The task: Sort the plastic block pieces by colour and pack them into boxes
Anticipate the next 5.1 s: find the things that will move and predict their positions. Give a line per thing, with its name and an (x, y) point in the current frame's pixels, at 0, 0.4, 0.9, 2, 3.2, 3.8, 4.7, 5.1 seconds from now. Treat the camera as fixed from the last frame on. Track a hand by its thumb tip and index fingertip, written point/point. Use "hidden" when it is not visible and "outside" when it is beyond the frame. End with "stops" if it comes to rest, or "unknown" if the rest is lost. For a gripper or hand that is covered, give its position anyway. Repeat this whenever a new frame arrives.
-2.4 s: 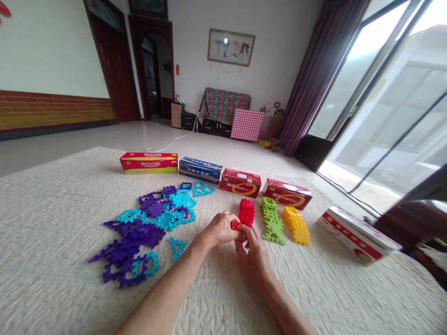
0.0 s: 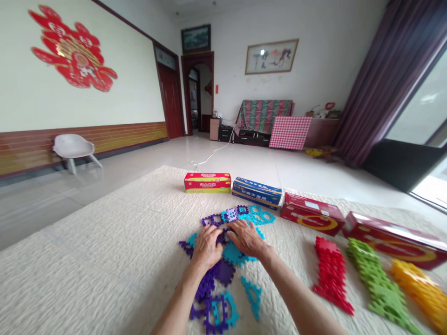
light blue square frame piece: hidden hidden hidden hidden hidden (282, 278) (279, 277) (287, 238)
left hand: (216, 244)/(222, 232) (216, 242)/(222, 231) (244, 213)/(250, 207) (207, 235)/(209, 223) (276, 253)/(284, 253) (261, 260)/(272, 263) (261, 241)/(270, 241) (256, 237)/(264, 232)
right hand: (229, 232)/(226, 229) (250, 245)/(247, 245) (247, 227)/(248, 212) (247, 282)/(249, 252) (286, 286)/(276, 264) (289, 277)/(278, 261) (281, 289)/(275, 263) (293, 247)/(281, 229)

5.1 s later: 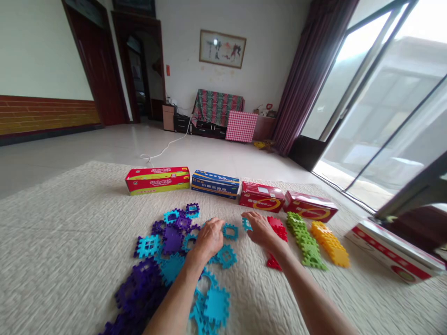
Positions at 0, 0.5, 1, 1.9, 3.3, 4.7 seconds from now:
light blue square frame piece: (230, 232) (230, 223) (235, 233) (249, 223) hidden hidden
light blue solid square piece: hidden hidden hidden (215, 226) (247, 224) (249, 220)
left hand: (218, 230)/(226, 222) (217, 230)/(226, 223) (217, 229)/(225, 222) (213, 230)/(214, 218) (213, 218)/(217, 212) (209, 217)/(214, 211)
right hand: (251, 231)/(241, 216) (237, 228)/(229, 222) (235, 240)/(231, 225) (226, 239)/(220, 236) (250, 232)/(242, 214) (236, 261)/(227, 243)

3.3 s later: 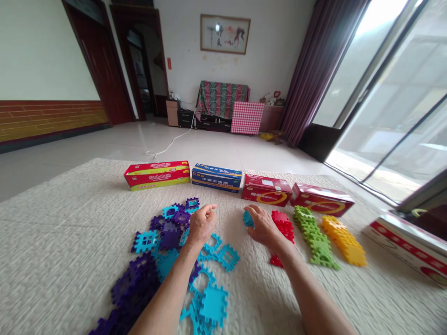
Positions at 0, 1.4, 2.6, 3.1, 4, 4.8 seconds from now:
light blue square window piece: (228, 257) (230, 247) (249, 215) (249, 215) hidden hidden
light blue square cutout piece: (212, 243) (212, 243) (211, 245) (228, 237) (247, 215) (251, 214)
right hand: (253, 227)/(244, 209) (236, 258)/(227, 239) (216, 257)/(210, 251) (230, 238)/(231, 234) (250, 223)/(246, 210) (253, 220)/(250, 209)

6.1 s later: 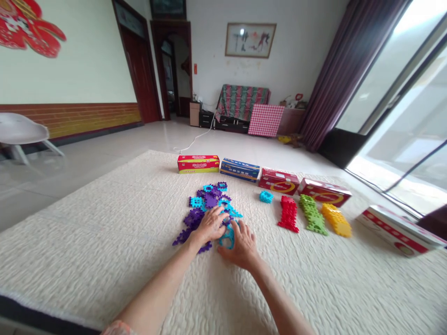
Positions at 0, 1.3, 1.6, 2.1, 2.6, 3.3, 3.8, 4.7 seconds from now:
light blue solid square piece: hidden (252, 206) (255, 206) (267, 194) (266, 195) (266, 194) (270, 213) (270, 213)
left hand: (224, 225)/(229, 217) (244, 203)/(248, 204) stops
right hand: (222, 248)/(231, 222) (252, 210)/(250, 198) (255, 207)/(251, 199) (264, 198)/(260, 193) (268, 201)/(263, 191) (269, 199)/(265, 188) (265, 209)/(261, 202) (275, 199)/(268, 193)

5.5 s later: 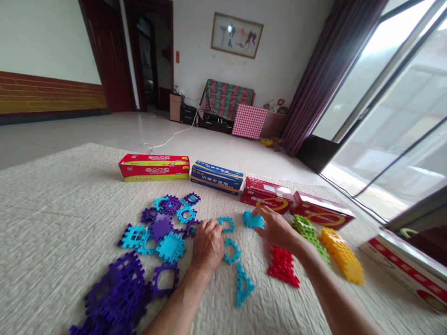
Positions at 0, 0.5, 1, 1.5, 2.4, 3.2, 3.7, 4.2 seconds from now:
light blue square frame piece: (226, 224) (226, 224) (227, 227) (227, 230) (252, 221) hidden hidden hidden
light blue round-hole piece: (230, 251) (230, 251) (230, 251) (230, 251) (230, 251) (254, 230) (252, 221) (252, 221)
left hand: (219, 232)/(226, 230) (216, 232)/(225, 226) (212, 229)/(220, 214) (213, 228)/(219, 214) (211, 229)/(218, 215) (213, 228)/(221, 217) (214, 229)/(221, 218) (199, 219)/(208, 207)
right hand: (260, 229)/(252, 218) (238, 232)/(228, 222) (231, 225)/(223, 219) (228, 234)/(223, 218) (245, 255)/(230, 240) (255, 240)/(249, 222) (248, 248)/(238, 239) (208, 209)/(199, 204)

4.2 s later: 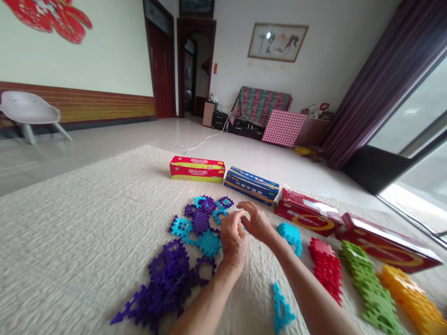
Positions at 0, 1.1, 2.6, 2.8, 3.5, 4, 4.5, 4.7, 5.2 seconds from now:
light blue arch cutout piece: (220, 215) (226, 213) (291, 245) (291, 245) (291, 245) hidden hidden hidden hidden
light blue square cutout piece: hidden hidden (275, 289) (272, 284) (282, 273) (292, 252) (295, 253) (295, 253) hidden
left hand: (236, 224)/(245, 214) (215, 214)/(221, 209) (255, 244)/(265, 237) (252, 240)/(262, 234) (253, 239)/(263, 235) (240, 221)/(247, 217) stops
right hand: (244, 216)/(235, 209) (247, 233)/(238, 228) (277, 291)/(279, 278) (269, 289)/(273, 270) (283, 283)/(275, 262) (293, 261)/(290, 241) (264, 266)/(253, 248) (256, 261)/(250, 245) (285, 260)/(284, 243)

